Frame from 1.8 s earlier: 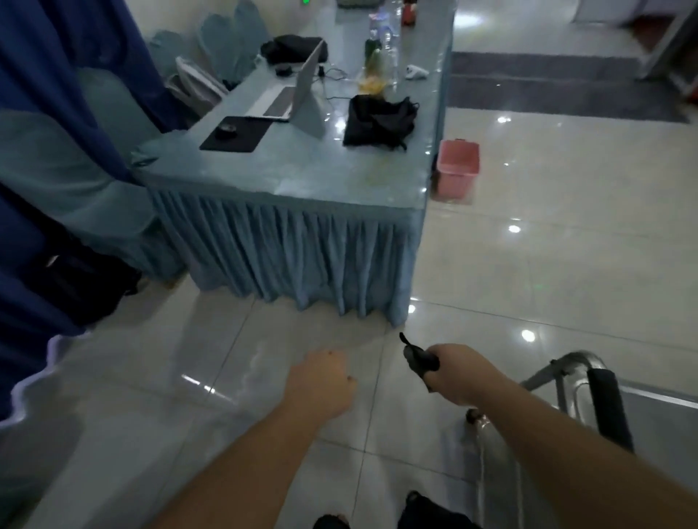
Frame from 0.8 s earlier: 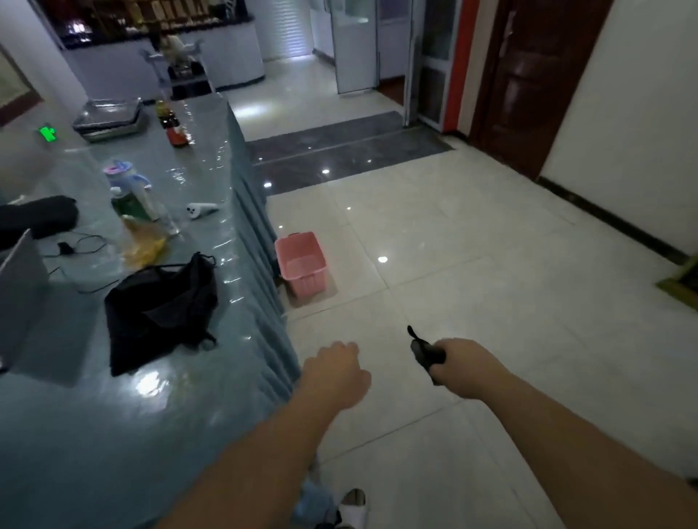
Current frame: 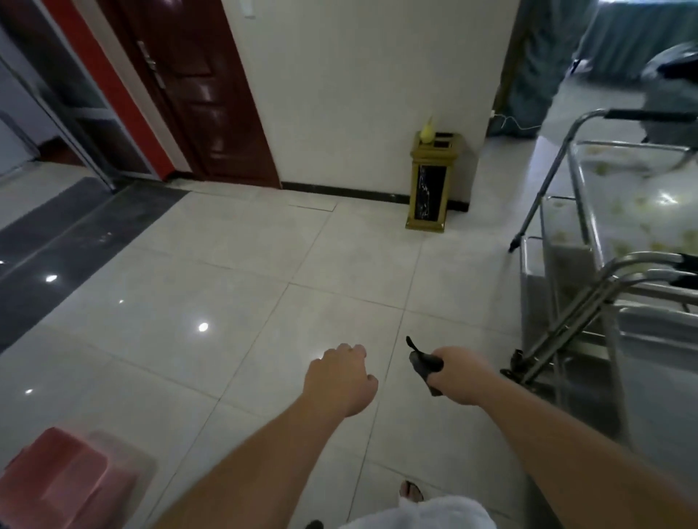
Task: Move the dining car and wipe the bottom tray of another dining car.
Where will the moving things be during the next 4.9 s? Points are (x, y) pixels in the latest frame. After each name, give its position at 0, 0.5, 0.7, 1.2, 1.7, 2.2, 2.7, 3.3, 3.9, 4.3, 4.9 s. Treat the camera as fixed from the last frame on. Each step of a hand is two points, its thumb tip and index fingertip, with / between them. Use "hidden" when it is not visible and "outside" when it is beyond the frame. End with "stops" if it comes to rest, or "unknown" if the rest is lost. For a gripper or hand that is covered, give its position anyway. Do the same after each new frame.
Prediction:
black cleaning cloth: (426, 368) (462, 287) (477, 278) (542, 331) (540, 356) (523, 377) (521, 393) (548, 388) (570, 492) (590, 425) (621, 470)
left hand: (370, 372)/(359, 354) (415, 272)/(412, 263) (434, 258)/(434, 253) (504, 283)/(509, 281) (515, 299)/(523, 305) (506, 332)/(513, 335) (509, 359)/(518, 359) (544, 374)/(544, 376) (549, 375)/(539, 374) (545, 375)/(539, 374) (542, 375)/(537, 373)
right hand: (414, 361)/(436, 388) (462, 292)/(465, 300) (474, 283)/(478, 289) (533, 335)/(535, 339) (530, 353)/(529, 361) (516, 378)/(513, 383) (520, 387)/(518, 397) (540, 384)/(552, 389) (563, 482)/(578, 502) (580, 416)/(598, 429) (613, 461)/(632, 479)

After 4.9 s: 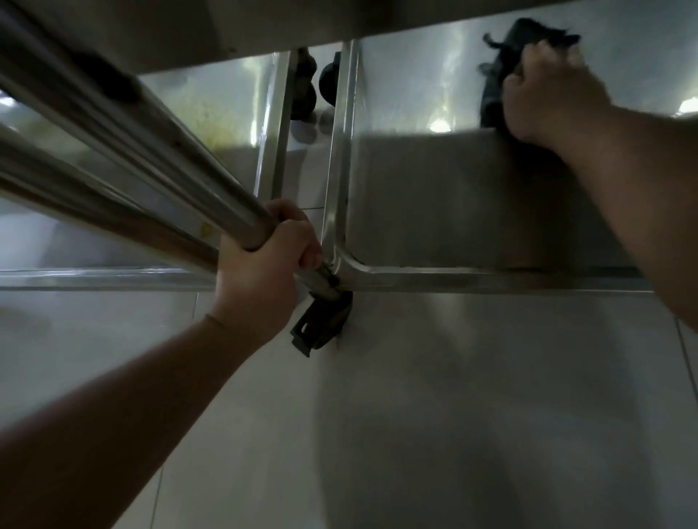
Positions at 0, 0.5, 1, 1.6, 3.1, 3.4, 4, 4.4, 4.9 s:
black cleaning cloth: (521, 68) (363, 255) (547, 263) (576, 258) outside outside outside (621, 181) outside
left hand: (312, 235)/(304, 252) (311, 230)/(309, 251) (321, 254)/(318, 253) (538, 257)/(519, 221) (564, 231)/(525, 185) (557, 232)/(521, 183) (559, 233)/(528, 184) (559, 234)/(532, 188) (565, 232)/(531, 182)
right hand: (510, 78)/(529, 53) (382, 282)/(363, 247) (581, 285)/(537, 243) (606, 283)/(568, 237) outside outside outside (619, 213)/(596, 162) outside

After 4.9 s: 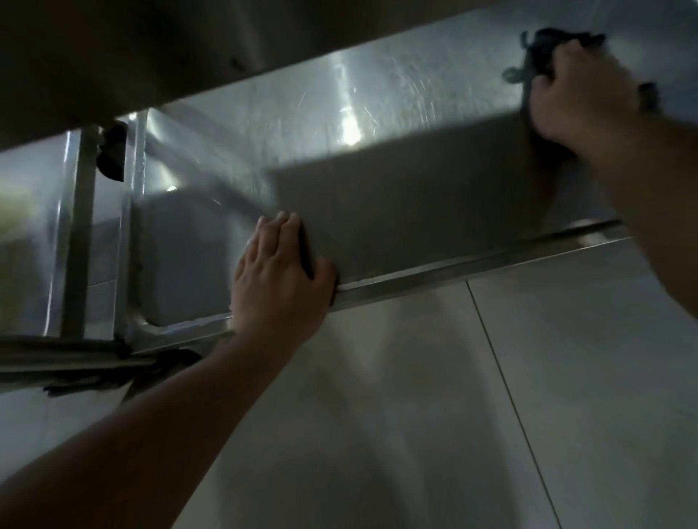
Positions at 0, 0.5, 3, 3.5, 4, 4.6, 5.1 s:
black cleaning cloth: (556, 74) (332, 199) hidden (370, 264) (605, 223) (376, 317) outside
left hand: (319, 256)/(295, 216) (295, 257)/(287, 241) (322, 246)/(291, 220) (316, 243)/(287, 222) (314, 243)/(284, 217) (292, 255)/(276, 235) outside/(254, 522)
right hand: (537, 83)/(561, 79) (339, 216)/(322, 180) unknown

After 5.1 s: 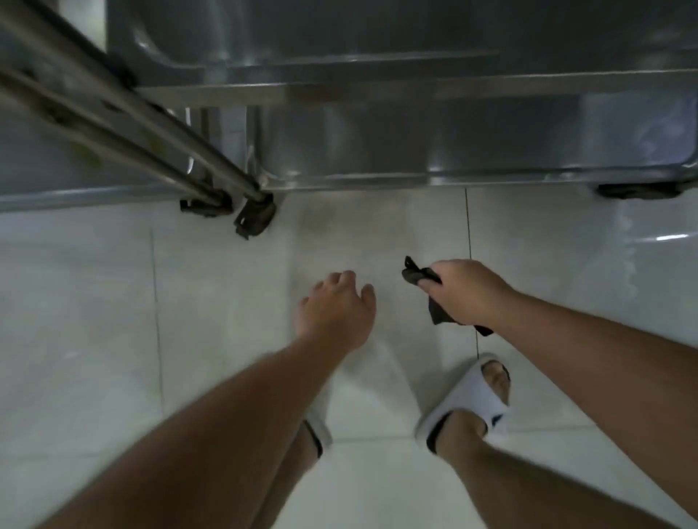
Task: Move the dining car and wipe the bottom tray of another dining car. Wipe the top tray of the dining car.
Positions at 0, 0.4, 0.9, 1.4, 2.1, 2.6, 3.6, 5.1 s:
black cleaning cloth: (432, 292) (480, 514) hidden hidden hidden hidden hidden hidden
left hand: (367, 282)/(350, 273) outside/(275, 454) unknown
right hand: (420, 278)/(439, 292) (463, 507)/(510, 525) unknown

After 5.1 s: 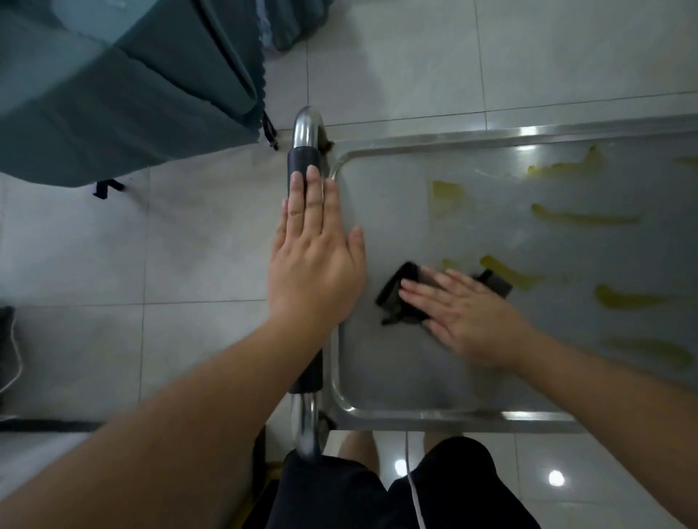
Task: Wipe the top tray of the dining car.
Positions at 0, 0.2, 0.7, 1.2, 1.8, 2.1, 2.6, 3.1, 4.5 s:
black cleaning cloth: (414, 293) (418, 164) (469, 398) (511, 146) (563, 374) (591, 159) (612, 378) (616, 155) (361, 239)
right hand: (428, 321)/(408, 290) (420, 185)/(410, 160) (483, 439)/(454, 399) (509, 164)/(498, 136) (588, 394)/(551, 365) (594, 176)/(578, 149) (621, 411)/(596, 367) (600, 165)/(618, 142) (337, 273)/(340, 233)

